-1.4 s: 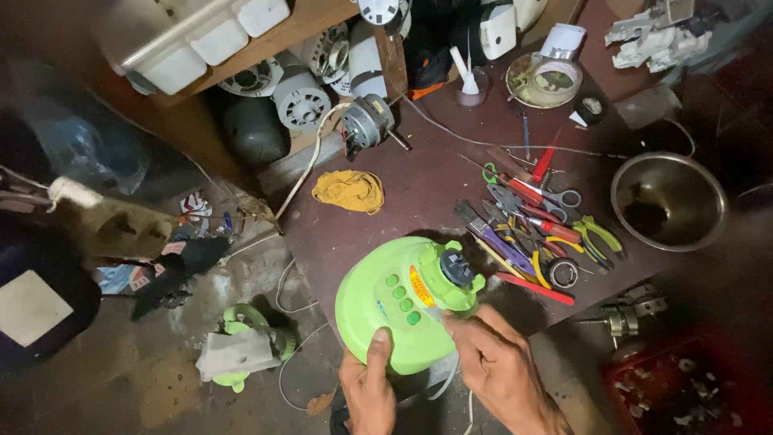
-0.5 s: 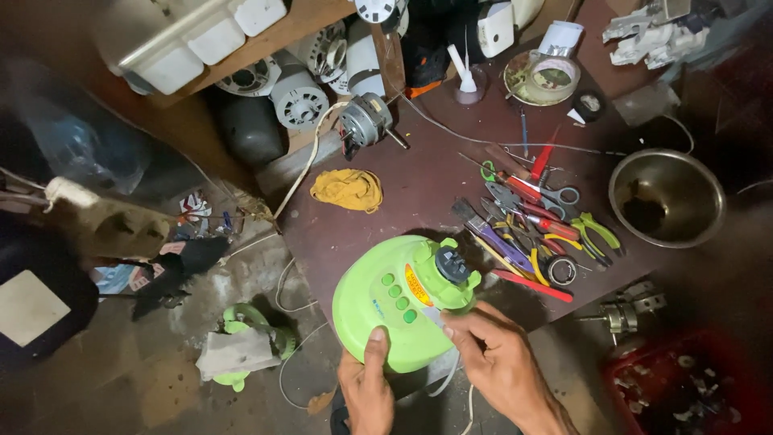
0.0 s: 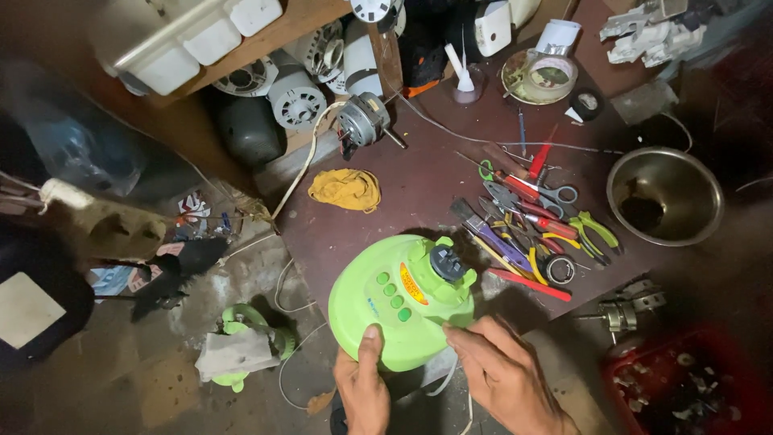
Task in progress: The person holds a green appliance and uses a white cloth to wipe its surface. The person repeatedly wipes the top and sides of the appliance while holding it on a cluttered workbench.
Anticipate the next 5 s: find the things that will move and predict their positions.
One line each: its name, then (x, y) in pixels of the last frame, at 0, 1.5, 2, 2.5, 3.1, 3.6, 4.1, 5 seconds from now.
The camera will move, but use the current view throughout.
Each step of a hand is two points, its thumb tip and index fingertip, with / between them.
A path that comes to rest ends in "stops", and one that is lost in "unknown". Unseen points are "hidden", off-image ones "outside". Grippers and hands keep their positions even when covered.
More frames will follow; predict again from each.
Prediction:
small silvery-white scraper blade: (436, 323) (433, 322) (433, 320) (429, 316) (441, 326) (435, 318) (433, 318) (432, 306)
left hand: (371, 330)/(367, 308) (380, 335)/(373, 311) (383, 336)/(375, 314) stops
right hand: (460, 341)/(446, 326) (451, 337)/(433, 326) (455, 336)/(432, 320) (450, 334)/(431, 322) (468, 348)/(445, 333) (455, 335)/(438, 324) (463, 347)/(431, 321) (453, 329)/(436, 311)

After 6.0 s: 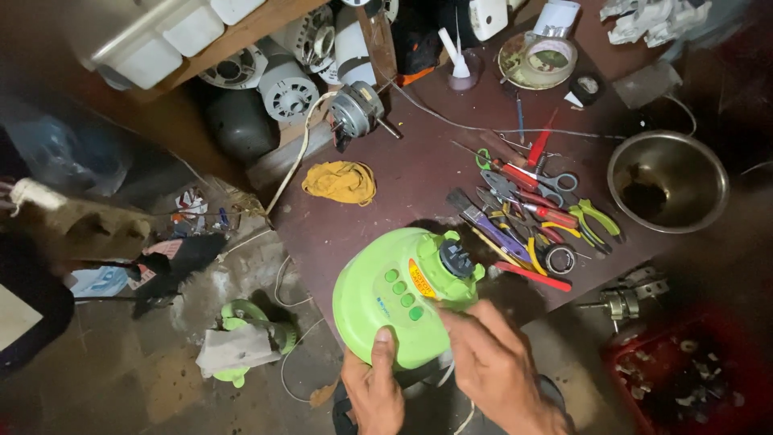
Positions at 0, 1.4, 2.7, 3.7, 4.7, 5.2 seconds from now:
green blender base: (399, 296) (399, 296) (377, 269) (373, 269) (364, 268) (362, 267)
red toothbrush: (529, 274) (529, 274) (462, 257) (424, 306) (467, 285) (432, 298)
left hand: (383, 333)/(373, 309) (385, 334)/(376, 309) (367, 313)/(352, 289) (359, 309)/(349, 288) (338, 308)/(328, 288) (340, 303)/(328, 285)
right hand: (458, 323)/(434, 308) (449, 319)/(430, 300) (502, 308)/(474, 268) (482, 340)/(443, 303) (506, 321)/(487, 298) (480, 321)/(454, 298)

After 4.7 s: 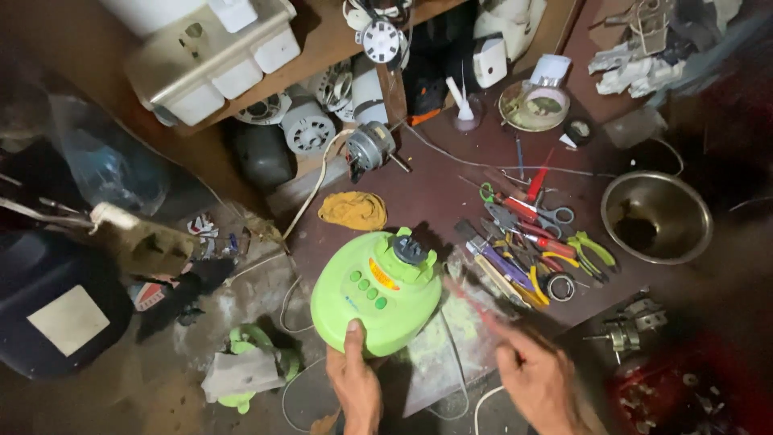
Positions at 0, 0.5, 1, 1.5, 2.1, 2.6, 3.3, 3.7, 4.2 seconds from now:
green blender base: (376, 290) (374, 290) (370, 288) (372, 287) (378, 294) (400, 292) (403, 294) (406, 305) (408, 311)
small silvery-white scraper blade: hidden hidden hidden hidden hidden hidden (486, 297) (457, 329) (448, 336)
red toothbrush: (475, 307) (444, 316) (501, 280) (518, 296) stops
left hand: (352, 327)/(341, 309) (354, 322)/(341, 306) (342, 318)/(340, 304) (376, 315)/(344, 302) (372, 328)/(347, 303) (388, 338)/(373, 302) (398, 332)/(373, 310) (417, 351)/(384, 320) (421, 355)/(381, 331)
right hand: (510, 345)/(491, 323) (485, 345)/(461, 321) (526, 320)/(510, 288) (492, 316)/(498, 297) (499, 329)/(502, 307) (502, 341)/(505, 305) (499, 321)/(499, 294) (464, 339)/(462, 326) (453, 355)/(451, 343)

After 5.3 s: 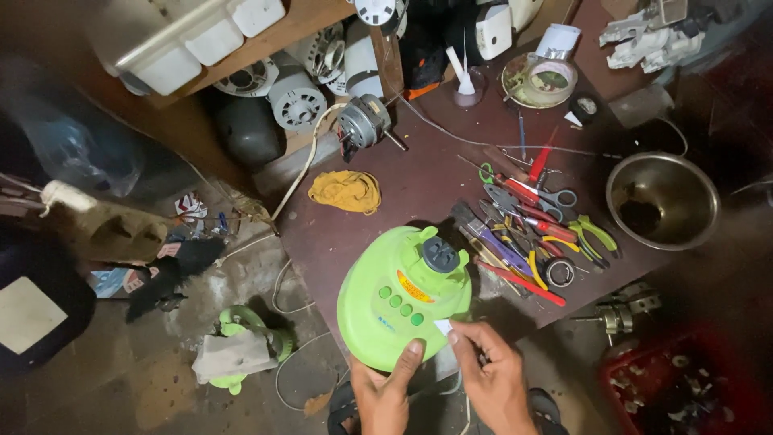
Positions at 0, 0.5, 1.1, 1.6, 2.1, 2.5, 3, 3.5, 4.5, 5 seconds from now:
small silvery-white scraper blade: (443, 326) (447, 322) (439, 336) (456, 314) (457, 314) (447, 322) (446, 323) (430, 336) (441, 325) (453, 321)
left hand: (417, 341)/(373, 316) (417, 343)/(374, 317) (414, 342)/(375, 326) (415, 344)/(372, 326) (419, 345)/(371, 328) (414, 343)/(370, 326) (408, 340)/(364, 329) (405, 340)/(365, 326) (393, 332)/(370, 311) (429, 351)/(400, 315)
right hand: (455, 338)/(446, 330) (458, 331)/(449, 322) (450, 348)/(444, 338) (465, 325)/(459, 314) (467, 327)/(458, 313) (458, 334)/(450, 324) (458, 332)/(450, 324) (445, 347)/(436, 339) (454, 332)/(443, 324) (463, 332)/(458, 319)

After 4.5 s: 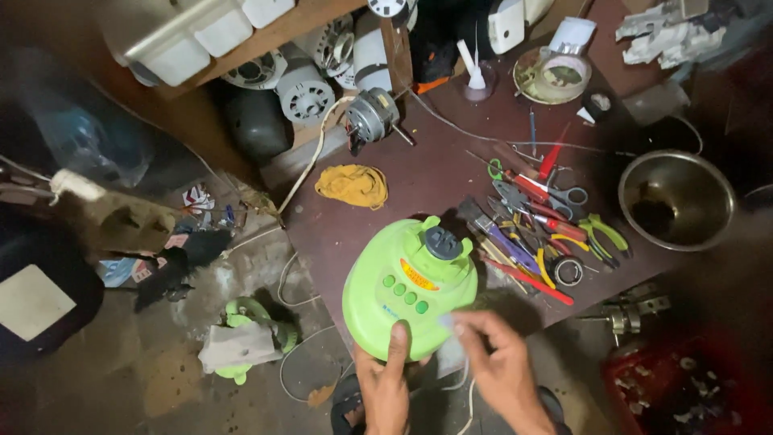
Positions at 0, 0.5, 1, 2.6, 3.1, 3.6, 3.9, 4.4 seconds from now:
green blender base: (409, 288) (417, 299) (426, 297) hidden hidden (436, 293) (433, 296) (430, 299)
small silvery-white scraper blade: (447, 320) (459, 317) (487, 319) (506, 320) (516, 323) (502, 294) (494, 290) (504, 296)
left hand: (398, 326)/(375, 304) (435, 346)/(406, 310) (430, 345)/(409, 315) unknown
right hand: (460, 328)/(449, 319) (469, 328)/(464, 315) (493, 332)/(497, 328) (502, 336)/(508, 329) (515, 330)/(522, 325) (505, 303)/(504, 301) (498, 301)/(497, 295) (509, 312)/(510, 306)

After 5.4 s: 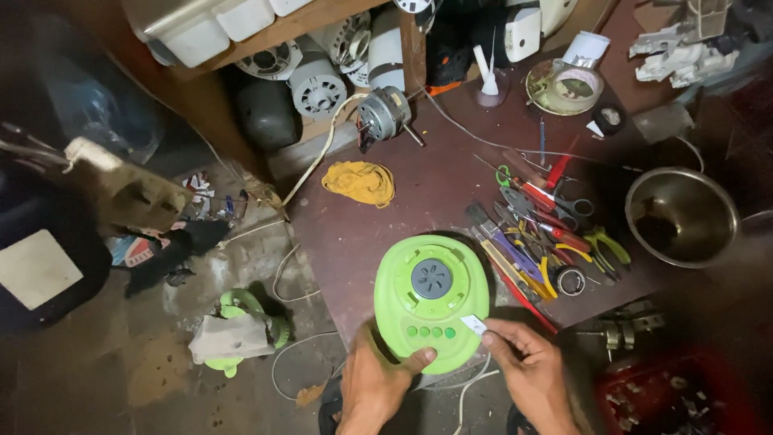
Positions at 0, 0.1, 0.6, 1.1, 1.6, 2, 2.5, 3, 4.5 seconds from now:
green blender base: (431, 302) (432, 302) (431, 302) (435, 305) (440, 298) (438, 297) (438, 296) (450, 295) (450, 289)
small silvery-white scraper blade: (475, 325) (474, 329) (470, 353) (472, 350) (479, 345) (473, 346) (486, 329) (486, 324) (499, 310)
left hand: (433, 353)/(380, 324) (436, 346)/(358, 291) (452, 341)/(362, 284) (454, 344)/(380, 284) (456, 337)/(407, 283) (460, 344)/(374, 275) (456, 331)/(393, 281) (430, 296)/(409, 294) (417, 290)/(402, 298)
right hand: (485, 341)/(482, 325) (478, 346)/(478, 332) (472, 361)/(473, 349) (475, 356)/(475, 347) (483, 352)/(480, 346) (474, 354)/(473, 349) (494, 342)/(490, 327) (498, 332)/(491, 324) (506, 317)/(503, 308)

